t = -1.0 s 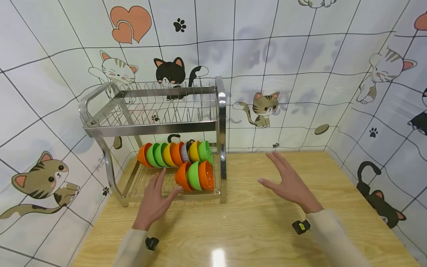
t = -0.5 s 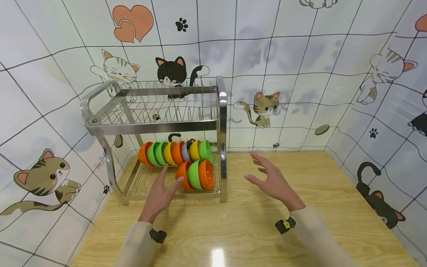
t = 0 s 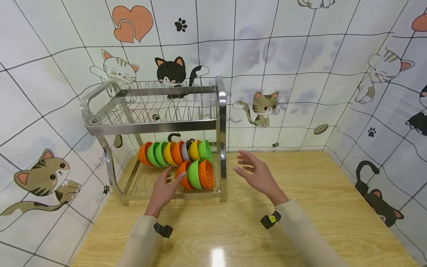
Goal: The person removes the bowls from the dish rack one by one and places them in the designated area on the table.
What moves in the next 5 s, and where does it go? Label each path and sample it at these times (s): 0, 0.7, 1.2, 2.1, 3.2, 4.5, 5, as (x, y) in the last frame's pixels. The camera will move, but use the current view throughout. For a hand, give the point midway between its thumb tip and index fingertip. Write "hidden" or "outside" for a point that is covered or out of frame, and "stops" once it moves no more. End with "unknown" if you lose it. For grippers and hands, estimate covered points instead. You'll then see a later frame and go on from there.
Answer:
orange plastic bowl: (183, 174) (183, 174) (183, 175) (180, 173) (178, 168) (201, 174) (215, 181)
left hand: (180, 170) (184, 170) (186, 171) (182, 171) (177, 165) (191, 172) (203, 175)
right hand: (239, 160) (226, 161) (226, 163) (226, 165) (226, 166) (232, 174) (232, 193)

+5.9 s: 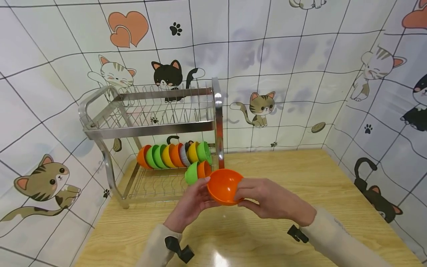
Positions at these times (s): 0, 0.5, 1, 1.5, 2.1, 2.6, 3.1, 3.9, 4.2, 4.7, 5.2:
orange plastic bowl: (225, 187) (231, 183) (246, 169) (265, 155) (281, 149) (282, 153) (282, 161) stops
left hand: (217, 179) (218, 177) (218, 169) (220, 159) (223, 158) (224, 160) stops
right hand: (239, 207) (244, 201) (260, 185) (273, 168) (287, 161) (286, 163) (285, 170) (284, 173) (284, 173) (280, 171) (279, 165)

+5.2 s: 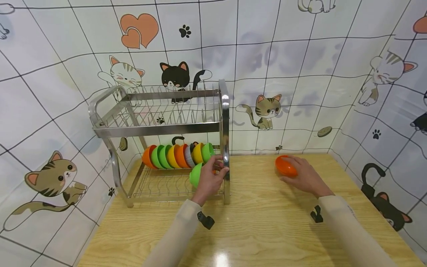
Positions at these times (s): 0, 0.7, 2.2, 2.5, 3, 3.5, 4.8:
green plastic bowl: (195, 176) (195, 176) (195, 176) (198, 177) (198, 177) (195, 172) (193, 167)
left hand: (230, 164) (229, 163) (199, 167) (200, 170) (201, 170) (199, 167) (189, 160)
right hand: (285, 168) (270, 160) (230, 158) (230, 159) (229, 160) stops

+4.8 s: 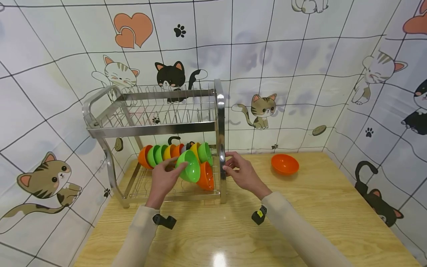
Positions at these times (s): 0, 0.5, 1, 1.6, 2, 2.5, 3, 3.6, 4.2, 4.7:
green plastic bowl: (189, 166) (192, 167) (200, 169) (211, 173) (219, 178) (222, 181) (223, 178) (236, 166) (260, 153) (281, 149)
left hand: (185, 160) (185, 161) (191, 164) (200, 168) (208, 173) (213, 172) (214, 170) (210, 167) (205, 167) (203, 169)
right hand: (225, 162) (226, 163) (232, 162) (231, 181) (232, 192) (239, 200) (240, 195) (251, 184) (271, 170) (290, 163)

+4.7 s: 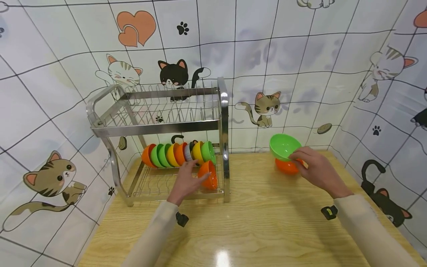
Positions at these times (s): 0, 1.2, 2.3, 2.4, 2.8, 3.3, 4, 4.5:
green plastic bowl: (286, 148) (319, 158) (319, 164) stops
orange plastic bowl: (209, 175) (208, 174) (209, 173) (208, 173) (208, 173) (207, 173) (202, 167) (204, 167)
left hand: (207, 168) (210, 170) (210, 171) (210, 171) (210, 171) (208, 170) (202, 166) (199, 164)
right hand: (295, 162) (325, 168) (321, 175) (321, 175) (320, 174) (314, 172) (311, 170) (306, 170)

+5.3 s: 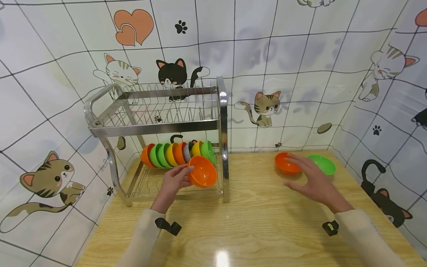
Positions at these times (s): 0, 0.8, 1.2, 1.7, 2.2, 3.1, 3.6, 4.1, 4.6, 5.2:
orange plastic bowl: (202, 171) (209, 176) (217, 179) (228, 184) (232, 186) (233, 185) (239, 178) (251, 168) (261, 159) (261, 156)
left hand: (194, 166) (199, 171) (207, 173) (219, 178) (223, 180) (224, 178) (222, 174) (221, 170) (224, 165) (228, 163)
right hand: (288, 173) (271, 179) (261, 184) (250, 195) (248, 202) (250, 204) (255, 197) (265, 186) (269, 173) (270, 167)

